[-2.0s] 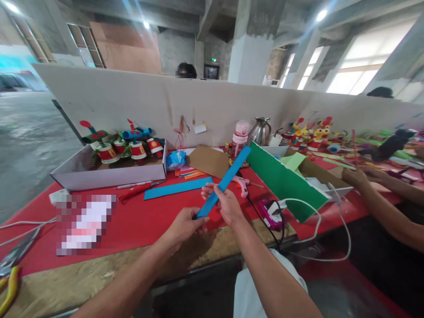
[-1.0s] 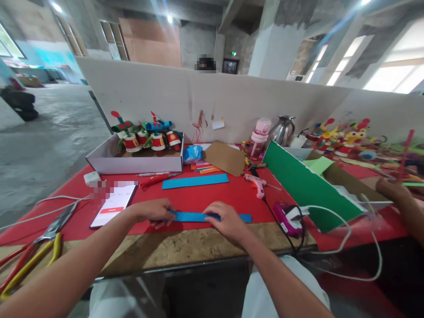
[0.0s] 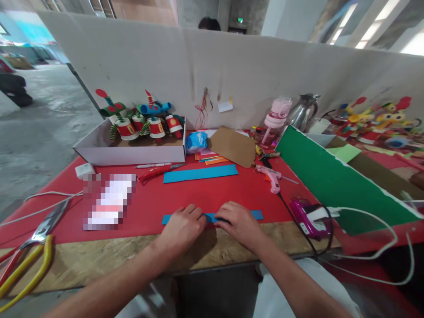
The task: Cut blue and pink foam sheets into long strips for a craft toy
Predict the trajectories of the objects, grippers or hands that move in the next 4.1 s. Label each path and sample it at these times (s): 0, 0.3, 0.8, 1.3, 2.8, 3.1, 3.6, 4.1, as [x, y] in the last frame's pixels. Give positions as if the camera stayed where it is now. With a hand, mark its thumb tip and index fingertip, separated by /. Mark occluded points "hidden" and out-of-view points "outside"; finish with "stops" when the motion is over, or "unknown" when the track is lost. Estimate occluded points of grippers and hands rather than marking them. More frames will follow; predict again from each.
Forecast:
left hand: [202, 223]/[200, 225] [197, 223]/[200, 226] [203, 218]/[204, 225] [202, 213]/[200, 219] [213, 230]/[222, 221] [215, 228]/[226, 217] [221, 231]/[230, 222] [226, 236]/[227, 230]
right hand: [213, 225]/[214, 221] [214, 224]/[215, 219] [221, 217]/[222, 221] [222, 213]/[226, 216] [244, 214]/[247, 217] [246, 211]/[250, 215] [248, 207]/[256, 214] [224, 218]/[214, 198]

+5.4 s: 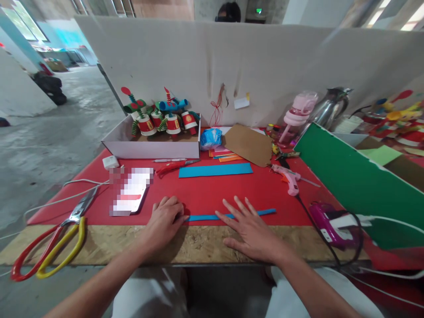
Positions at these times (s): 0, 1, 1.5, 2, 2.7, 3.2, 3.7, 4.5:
narrow folded blue strip: [216, 217] [219, 211] [219, 212] [221, 211] [226, 211] stops
left hand: [186, 213]/[180, 221] [186, 208]/[181, 216] [185, 206]/[183, 213] [185, 205]/[184, 209] [211, 249]/[201, 211] [240, 243]/[225, 210] [209, 236]/[203, 211] [202, 236]/[199, 212]
right hand: [220, 243]/[214, 213] [209, 244]/[206, 209] [208, 241]/[206, 208] [208, 242]/[205, 209] [213, 236]/[209, 209] [222, 233]/[218, 209] [261, 225]/[254, 205] [245, 233]/[239, 210]

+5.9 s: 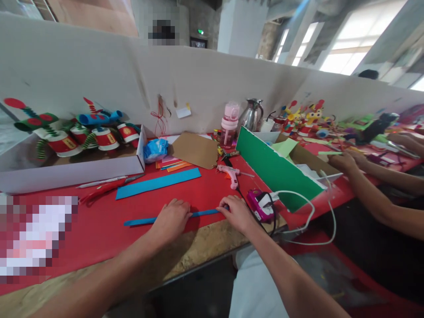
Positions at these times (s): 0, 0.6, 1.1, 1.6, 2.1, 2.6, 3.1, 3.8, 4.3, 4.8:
narrow folded blue strip: [185, 216] [185, 215] [185, 215] [185, 216] [183, 216] [180, 216] [173, 217] stops
left hand: [188, 211]/[188, 214] [188, 210]/[188, 213] [193, 218]/[209, 209] [194, 221]/[209, 211] [191, 219]/[206, 212] [186, 224]/[191, 220] [129, 221]/[133, 223] [130, 224]/[131, 232] [131, 223]/[128, 230] [128, 226]/[130, 234]
right hand: [217, 208]/[219, 210] [218, 205]/[223, 209] [219, 205]/[223, 207] [221, 202]/[225, 205] [211, 229]/[209, 211] [181, 195]/[170, 191] [161, 219]/[153, 211] [158, 228]/[150, 215] [158, 229]/[150, 217] [156, 234]/[149, 216]

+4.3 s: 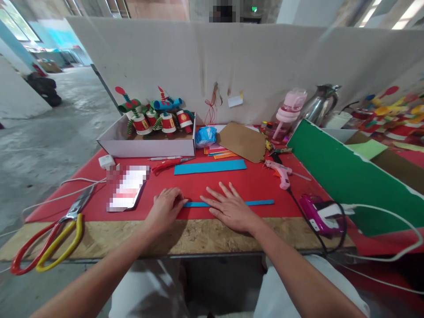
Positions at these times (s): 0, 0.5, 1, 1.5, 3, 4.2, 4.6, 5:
narrow folded blue strip: [219, 204] [220, 204] [220, 204] [223, 204] [220, 205] [223, 205] [225, 195] [248, 169]
left hand: [186, 198]/[183, 203] [184, 200]/[184, 207] [187, 202]/[193, 199] [204, 234]/[202, 202] [193, 227]/[188, 204] [188, 217]/[187, 205] [193, 204]/[190, 208] [223, 211]/[215, 214]
right hand: [207, 210]/[200, 197] [206, 213]/[200, 196] [206, 215]/[199, 201] [208, 213]/[200, 199] [235, 208]/[231, 192] [260, 217]/[255, 198] [197, 221]/[196, 228] [224, 193]/[218, 200]

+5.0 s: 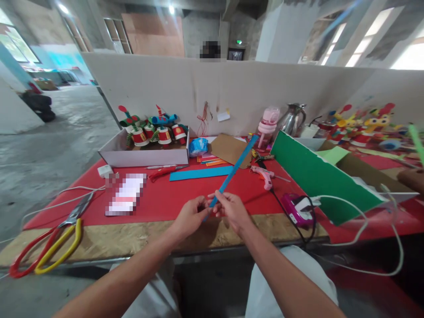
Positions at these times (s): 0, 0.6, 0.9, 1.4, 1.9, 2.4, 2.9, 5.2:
narrow folded blue strip: [234, 170] [218, 208] [200, 185] [229, 173] [222, 208] [219, 210] [232, 176] [251, 157]
scissors with red and yellow handles: [70, 221] [70, 221] [70, 221] [70, 221] [70, 221] [70, 221] [70, 221] [192, 172]
left hand: [214, 208]/[208, 211] [194, 239]/[182, 241] [195, 213]/[184, 219] [223, 206]/[212, 209] [202, 236]/[187, 237] [196, 239]/[181, 241] [218, 212]/[207, 215] [187, 186]/[186, 182]
right hand: [214, 190]/[210, 198] [246, 172]/[246, 174] [250, 170]/[242, 173] [219, 188]/[218, 194] [251, 173]/[248, 179] [259, 169]/[257, 176] [213, 198]/[215, 203] [232, 167]/[235, 172]

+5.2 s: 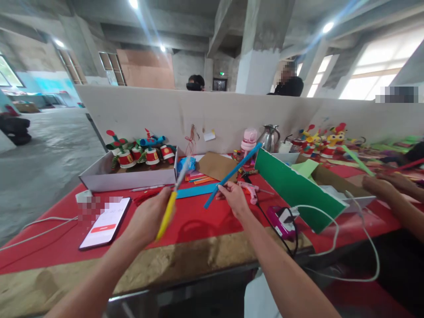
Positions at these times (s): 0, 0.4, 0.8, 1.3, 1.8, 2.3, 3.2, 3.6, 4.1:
narrow folded blue strip: [232, 173] [240, 170] [237, 172] [238, 175] [235, 174] [235, 174] [228, 180] [223, 181] [223, 188]
scissors with red and yellow handles: [174, 192] [204, 198] [202, 199] [206, 201] [206, 204] [205, 204] [199, 193] [206, 201] [195, 202]
left hand: [171, 206]/[170, 202] [192, 208]/[192, 204] [194, 211]/[193, 207] [196, 212]/[197, 208] [196, 214]/[196, 213] [194, 216]/[198, 211] [195, 206]/[194, 203] [205, 218]/[200, 215] [197, 220]/[191, 223]
right hand: [215, 183]/[219, 188] [222, 179]/[225, 184] [220, 184]/[221, 187] [221, 187]/[220, 189] [223, 187]/[223, 190] [223, 185]/[223, 188] [217, 190]/[220, 193] [213, 193]/[216, 197] [222, 187]/[220, 192]

